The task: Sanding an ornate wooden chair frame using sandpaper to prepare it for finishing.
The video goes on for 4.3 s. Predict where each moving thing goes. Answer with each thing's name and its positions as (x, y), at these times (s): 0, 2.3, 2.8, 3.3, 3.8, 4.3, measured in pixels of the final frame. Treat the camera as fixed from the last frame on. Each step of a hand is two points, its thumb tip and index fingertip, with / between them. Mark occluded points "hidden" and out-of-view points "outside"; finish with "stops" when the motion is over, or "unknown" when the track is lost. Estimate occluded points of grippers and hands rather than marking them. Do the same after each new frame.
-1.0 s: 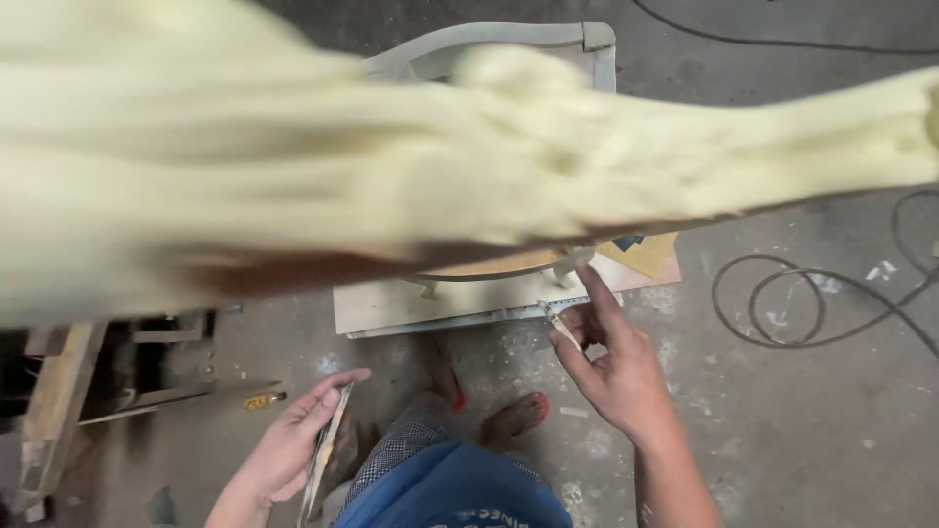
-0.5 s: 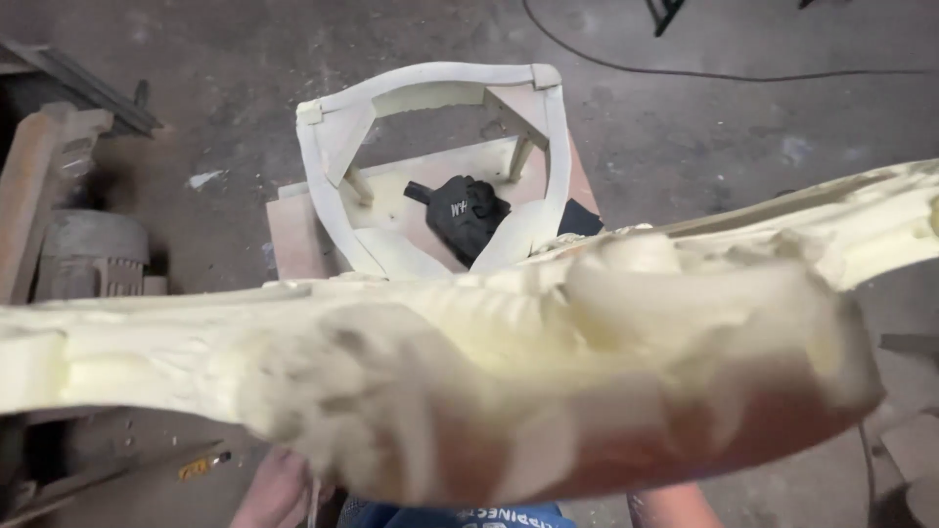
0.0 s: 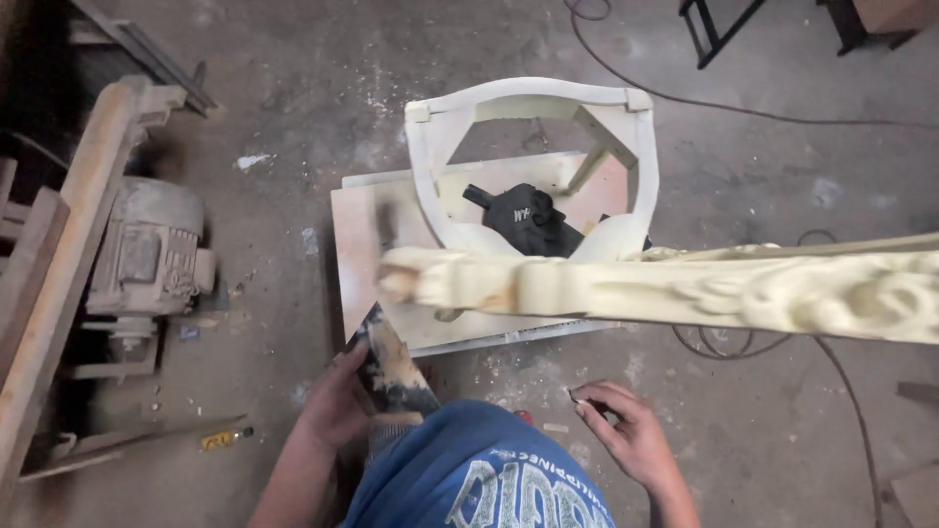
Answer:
wide scraper smeared with yellow putty: (390, 367) (59, 259) (151, 113) outside outside outside
small thin putty applicator: (581, 402) (384, 322) (356, 202) (335, 137) outside outside
left hand: (367, 348)/(389, 342) (47, 261)/(61, 274) unknown
right hand: (579, 408)/(571, 400) (378, 328)/(391, 319) (347, 204)/(355, 207) (333, 130)/(340, 138) outside outside

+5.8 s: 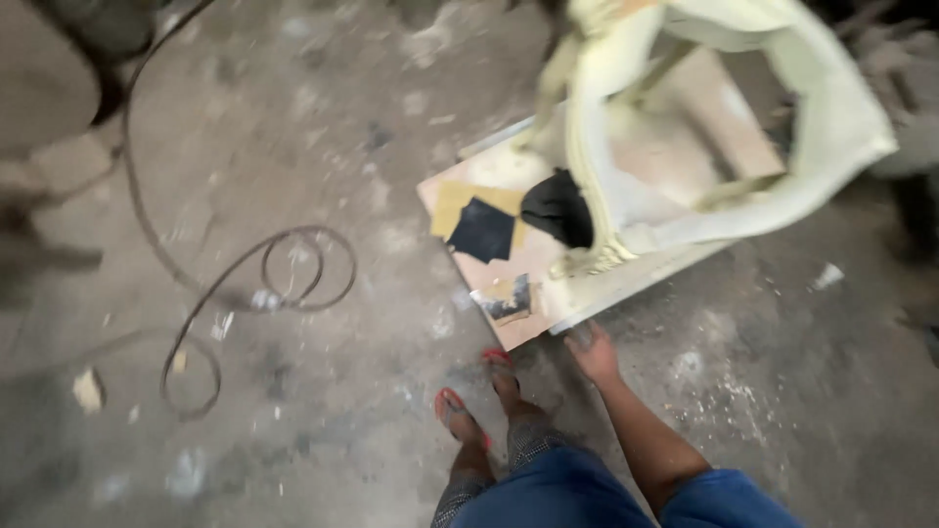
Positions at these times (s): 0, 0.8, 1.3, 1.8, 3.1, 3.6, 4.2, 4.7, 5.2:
ornate cream wooden chair frame: (712, 125) (712, 125) (688, 59) outside (642, 31) (653, 49) (668, 71) (684, 92) (675, 127)
small thin putty applicator: hidden hidden hidden hidden hidden hidden (587, 322) (673, 345) hidden
small black rectangular blade: hidden hidden hidden (693, 279) (666, 233) (653, 192) stops
right hand: (564, 338)/(589, 325) (615, 263)/(632, 244) (618, 259)/(623, 243) (682, 287)/(678, 283) (659, 239)/(661, 229) (548, 305)/(545, 303) (588, 328)/(591, 325) (674, 347)/(692, 354) (710, 338)/(709, 345)

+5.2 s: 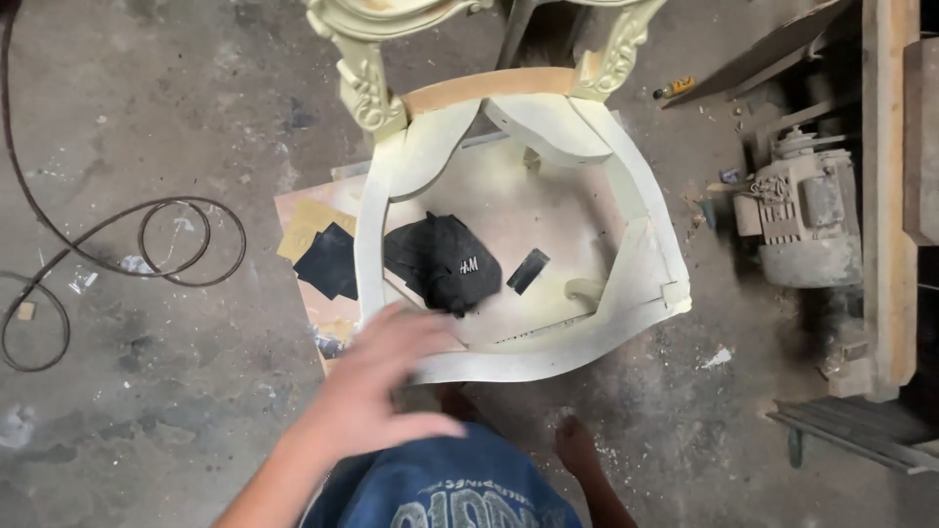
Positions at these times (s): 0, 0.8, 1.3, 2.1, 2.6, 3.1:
wide scraper smeared with yellow putty: (333, 340) (343, 351) (345, 345) (342, 347) (251, 417) (192, 470)
small thin putty applicator: hidden hidden (578, 502) (570, 517) (316, 489) (155, 479)
left hand: (439, 422)/(446, 334) (348, 365)/(315, 350) (350, 359)/(318, 356) (340, 349)/(316, 345) (221, 426)/(218, 398) (174, 509)/(169, 460)
right hand: (559, 427)/(558, 433) (569, 504)/(568, 504) (571, 499)/(568, 492) (567, 520)/(569, 508) (316, 505)/(313, 479) (172, 505)/(156, 482)

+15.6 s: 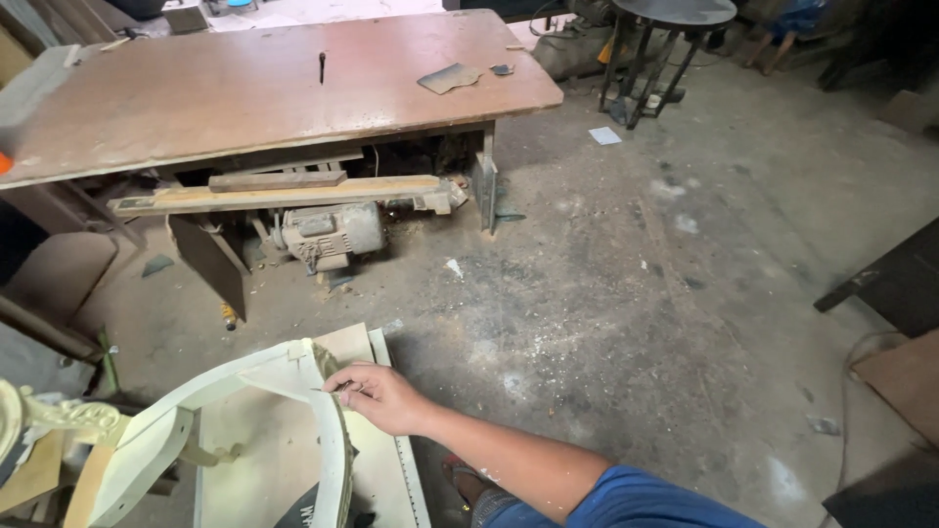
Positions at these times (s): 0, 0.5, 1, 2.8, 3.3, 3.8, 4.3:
small thin putty applicator: (329, 392) (314, 416) (265, 514) outside (347, 460) (286, 443) (237, 429)
right hand: (342, 395)/(324, 390) (327, 420)/(309, 417) (274, 524)/(254, 526) outside (361, 453)/(329, 467) (325, 430)/(306, 441) (243, 428)/(229, 439)

